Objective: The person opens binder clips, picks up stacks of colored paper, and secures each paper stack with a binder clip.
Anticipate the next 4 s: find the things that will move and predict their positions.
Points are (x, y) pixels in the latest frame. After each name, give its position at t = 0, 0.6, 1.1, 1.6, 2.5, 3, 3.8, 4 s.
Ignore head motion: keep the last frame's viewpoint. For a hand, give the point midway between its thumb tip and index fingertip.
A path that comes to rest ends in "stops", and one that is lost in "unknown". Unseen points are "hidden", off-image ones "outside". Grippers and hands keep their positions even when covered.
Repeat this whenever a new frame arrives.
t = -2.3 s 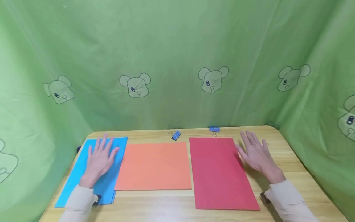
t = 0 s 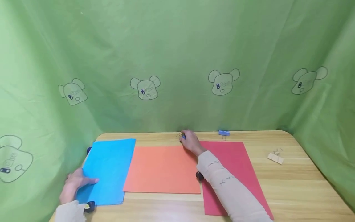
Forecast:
blue paper stack: (108, 171) (108, 171) (108, 171) (106, 169) (101, 167) (105, 145) (158, 142) (162, 145)
blue binder clip: (183, 136) (185, 136) (189, 132) (201, 131) (221, 138) (228, 140) (230, 141) (231, 141)
left hand: (99, 175) (99, 173) (96, 172) (94, 170) (88, 163) (90, 153) (149, 135) (153, 137)
right hand: (189, 134) (190, 137) (192, 132) (203, 127) (223, 131) (228, 133) (232, 133) (233, 133)

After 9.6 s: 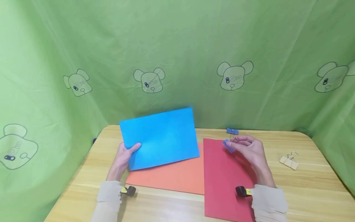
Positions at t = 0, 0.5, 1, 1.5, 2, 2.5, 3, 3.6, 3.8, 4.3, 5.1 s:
blue paper stack: (160, 139) (163, 140) (167, 142) (169, 142) (173, 141) (177, 142) (179, 142) (181, 143) stops
blue binder clip: (229, 146) (229, 142) (229, 137) (232, 136) (232, 135) (231, 134) (224, 135) (221, 135) (220, 135) stops
left hand: (149, 141) (149, 141) (153, 143) (154, 143) (159, 144) (162, 144) (164, 144) stops
right hand: (239, 141) (240, 138) (243, 134) (247, 133) (249, 131) (248, 130) (241, 131) (237, 131) (237, 131) (234, 132) (233, 132)

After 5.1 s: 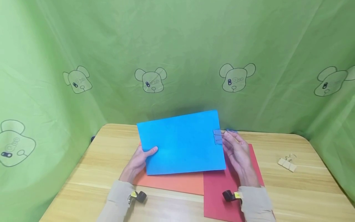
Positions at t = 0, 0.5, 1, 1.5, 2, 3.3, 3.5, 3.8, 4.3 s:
blue paper stack: (182, 143) (182, 145) (192, 156) (192, 174) (189, 179) (156, 153) (145, 148) (134, 150) (115, 157)
blue binder clip: (218, 137) (218, 137) (223, 138) (215, 143) (208, 147) (165, 115) (152, 111) (141, 112) (124, 122)
left hand: (165, 143) (166, 146) (166, 149) (176, 161) (187, 159) (149, 137) (138, 135) (127, 136) (109, 142)
right hand: (234, 134) (233, 132) (236, 131) (226, 134) (219, 137) (241, 132) (244, 129) (244, 126) (240, 127)

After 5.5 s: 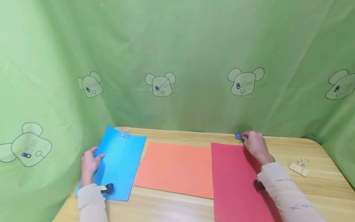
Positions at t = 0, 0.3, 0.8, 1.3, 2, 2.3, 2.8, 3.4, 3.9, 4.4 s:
blue binder clip: (239, 137) (241, 139) (247, 138) (254, 152) (250, 156) stops
left hand: (110, 150) (112, 149) (117, 150) (125, 149) (155, 143) (164, 145) (166, 150) (162, 148) stops
right hand: (250, 135) (252, 133) (261, 131) (265, 141) (261, 146) stops

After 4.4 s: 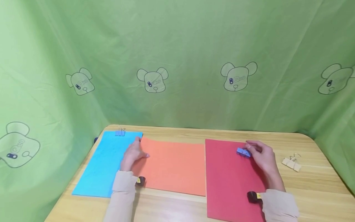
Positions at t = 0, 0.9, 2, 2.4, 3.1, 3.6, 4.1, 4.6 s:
orange paper stack: (170, 166) (164, 145) (174, 135) (173, 130) (174, 132) (172, 132) (174, 134) (177, 135)
blue binder clip: (243, 152) (244, 152) (244, 151) (244, 152) (244, 150) (242, 149) (241, 143) (240, 140)
left hand: (154, 147) (150, 130) (160, 136) (162, 137) stops

